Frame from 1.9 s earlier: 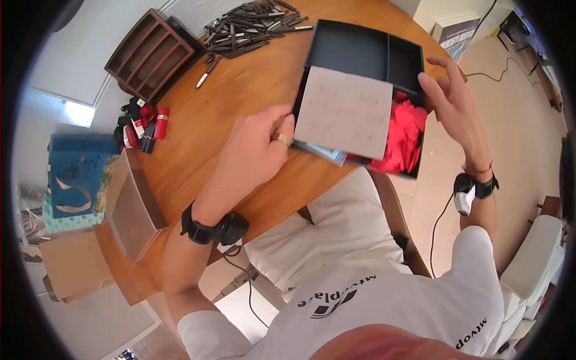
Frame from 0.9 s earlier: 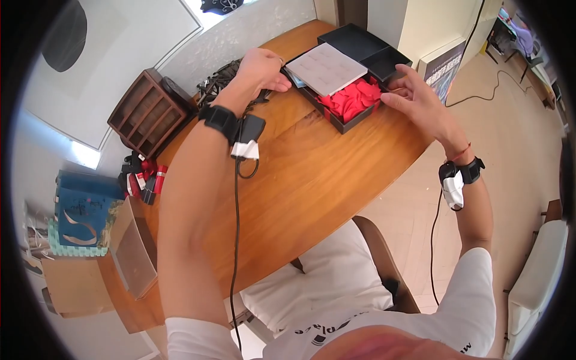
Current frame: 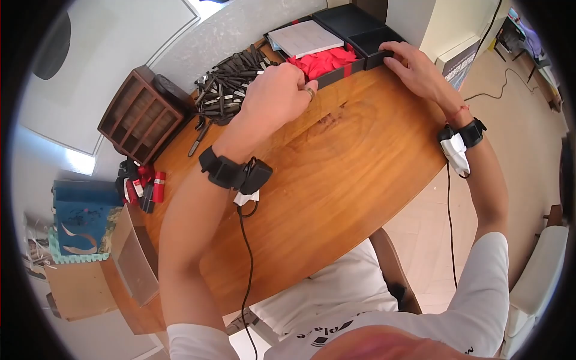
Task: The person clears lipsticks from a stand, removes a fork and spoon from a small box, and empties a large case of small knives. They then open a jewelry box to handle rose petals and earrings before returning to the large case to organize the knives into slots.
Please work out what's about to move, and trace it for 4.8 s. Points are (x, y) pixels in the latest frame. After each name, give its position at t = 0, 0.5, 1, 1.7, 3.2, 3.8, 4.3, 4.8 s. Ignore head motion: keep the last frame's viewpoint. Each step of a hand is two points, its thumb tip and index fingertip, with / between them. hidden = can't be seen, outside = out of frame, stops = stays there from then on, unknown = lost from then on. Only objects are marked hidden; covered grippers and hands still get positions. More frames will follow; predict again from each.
black jewelry box with red petals: (315, 54) (304, 54) (300, 43) (284, 48) (317, 44) (320, 34) (311, 35) (298, 46)
black divided box lid: (358, 29) (347, 27) (342, 16) (346, 11) stops
pile of small dark knives: (227, 84) (227, 84) (227, 84) (227, 84) (227, 84) (250, 86) (231, 88) (215, 99)
left hand: (317, 88)/(292, 99) (310, 88)/(285, 98) (304, 79)/(292, 78) (158, 264)/(144, 249) (256, 40)/(265, 30) (285, 59)/(287, 45) (294, 67)/(270, 52) (266, 89)/(252, 83)
right hand: (387, 59)/(383, 48) (377, 53)/(374, 45) (366, 50)/(363, 25) (309, 72)/(310, 58) (338, 71)/(349, 61) (338, 68)/(349, 56) (324, 71)/(331, 61) (310, 83)/(310, 66)

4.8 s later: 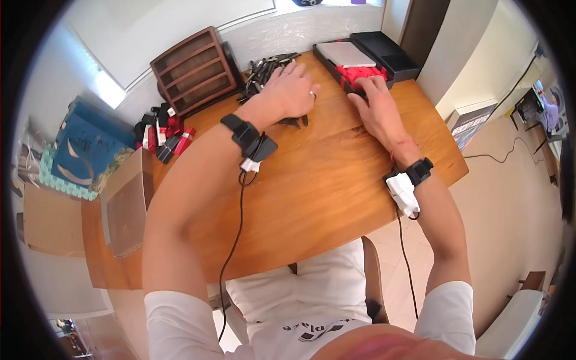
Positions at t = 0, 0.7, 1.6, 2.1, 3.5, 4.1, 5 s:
black jewelry box with red petals: (351, 66) (340, 62) stops
large brown slotted case: (126, 202) (132, 208) (142, 200) (158, 220) (198, 235) (194, 239) (218, 227)
left hand: (316, 90)/(303, 82) (105, 226)/(96, 221) (115, 219)/(112, 230) (131, 240)/(119, 243) (147, 266)/(158, 264) (142, 270)/(154, 269) (160, 250)/(174, 254)
right hand: (353, 96)/(357, 84) (364, 90)/(369, 70) (224, 223)/(209, 210) (199, 237)/(192, 214) (201, 196)/(210, 191) (194, 195)/(202, 200) (214, 192)/(249, 198)

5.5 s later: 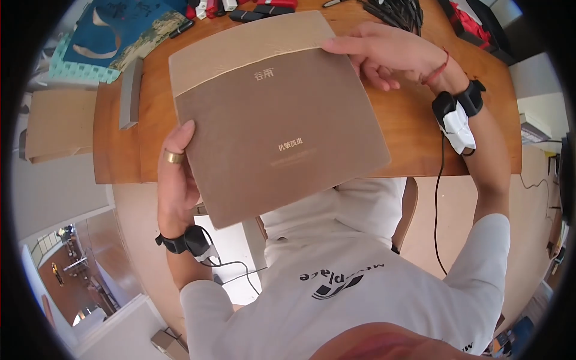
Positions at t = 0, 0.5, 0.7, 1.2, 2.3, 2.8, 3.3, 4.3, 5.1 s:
large brown slotted case: (275, 117) (275, 122) (279, 119) (296, 95) (277, 112) (312, 107) (314, 92) stops
left hand: (183, 120)/(208, 116) (165, 129)/(186, 113) (162, 131)/(180, 116) (196, 118)/(208, 111) (168, 175)/(216, 185) (287, 195)/(259, 131) (297, 172)/(279, 111) (351, 1)/outside (329, 0)/outside
right hand: (328, 51)/(351, 79) (327, 19)/(345, 71) (328, 22)/(356, 66) (362, 8)/(345, 10) (376, 143)/(358, 87) (409, 137)/(399, 92) (419, 87)/(410, 56) (431, 18)/(426, 16) (433, 24)/(435, 18)

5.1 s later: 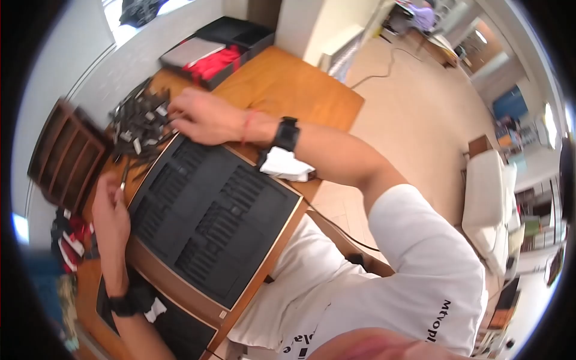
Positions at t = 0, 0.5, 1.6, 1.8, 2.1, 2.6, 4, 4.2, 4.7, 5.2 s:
small dark knife with silver end: (124, 177) (118, 172) (145, 237) (149, 240) (158, 244) stops
left hand: (116, 191)/(115, 178) (112, 185)/(113, 190) (151, 253)/(150, 260) (157, 256)/(151, 253) (167, 262)/(151, 248) (168, 269)/(151, 251) (170, 264)/(138, 230) (173, 270)/(145, 237) stops
right hand: (176, 125)/(175, 115) (175, 126)/(173, 117) (154, 233)/(135, 230) (158, 235)/(138, 236) (163, 234)/(143, 234) (129, 205)/(123, 195) (167, 252)/(157, 241) (166, 250)/(156, 243) (179, 244)/(170, 247) (124, 191)/(122, 183)

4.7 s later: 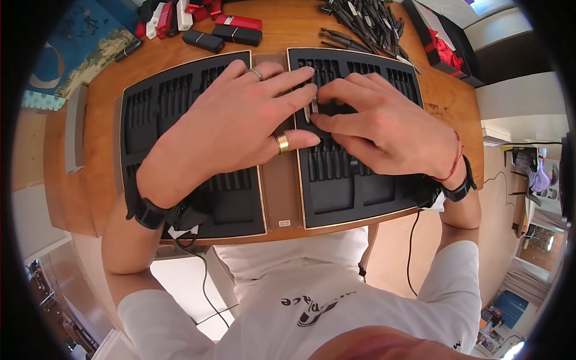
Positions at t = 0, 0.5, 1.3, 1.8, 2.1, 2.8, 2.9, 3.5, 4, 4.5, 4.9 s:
small dark knife with silver end: hidden hidden hidden (345, 91) (345, 98) (333, 96) (332, 100) (328, 90) (336, 98) (320, 76) (338, 96)
small dark knife with silver end: hidden hidden hidden (351, 79) (355, 92) (375, 78) (369, 83) (381, 74) (383, 76) stops
small dark knife with silver end: hidden hidden hidden (360, 89) (362, 98) (387, 85) (383, 89) (394, 86) (395, 88) stops
left hand: (299, 141)/(308, 89) (303, 146)/(305, 93) (302, 146)/(302, 90) (300, 148)/(302, 91) (314, 131)/(316, 100) (307, 101)/(318, 76) (303, 100)/(314, 80) (319, 117)/(294, 127) (319, 124)/(309, 108) (308, 100)/(291, 96) (327, 125)/(313, 108)
right hand: (345, 134)/(331, 125) (358, 39)/(356, 33) (344, 33)/(357, 26) (349, 64)/(343, 75) (347, 77)/(356, 97) (369, 53)/(372, 82) (363, 58)/(367, 86) (374, 52)/(375, 75) stops

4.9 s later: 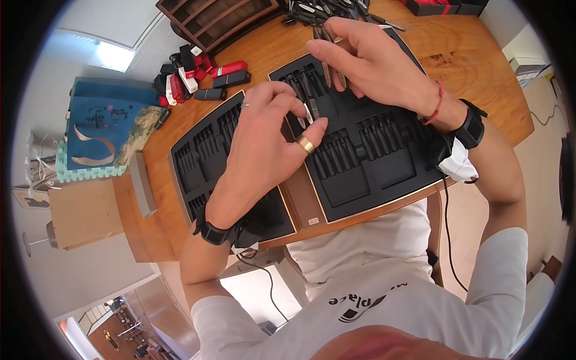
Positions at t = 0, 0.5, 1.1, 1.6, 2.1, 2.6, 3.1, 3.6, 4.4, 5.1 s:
small dark knife with silver end: (311, 99) (313, 108) (308, 111) stops
small dark knife with silver end: (325, 63) (325, 65) (321, 70) (318, 101) stops
small dark knife with silver end: (339, 68) (339, 69) (339, 71) (338, 80) (328, 92) (324, 96) (323, 98) (329, 103) stops
handful of small dark knives: hidden hidden hidden hidden hidden hidden hidden hidden outside (348, 73)
left hand: (316, 126)/(297, 117) (318, 154)/(307, 99) (314, 161)/(305, 109) (315, 156)/(301, 97) (320, 153)/(310, 102) (324, 161)/(316, 107) (329, 169)/(320, 110) stops
right hand: (310, 47)/(332, 64) (310, 47)/(334, 65) (309, 50)/(331, 70) (307, 66)/(328, 81) (307, 78)/(324, 84) (320, 77)/(313, 70) (327, 86)/(315, 79) (304, 29)/outside outside (358, 96)/(336, 59)

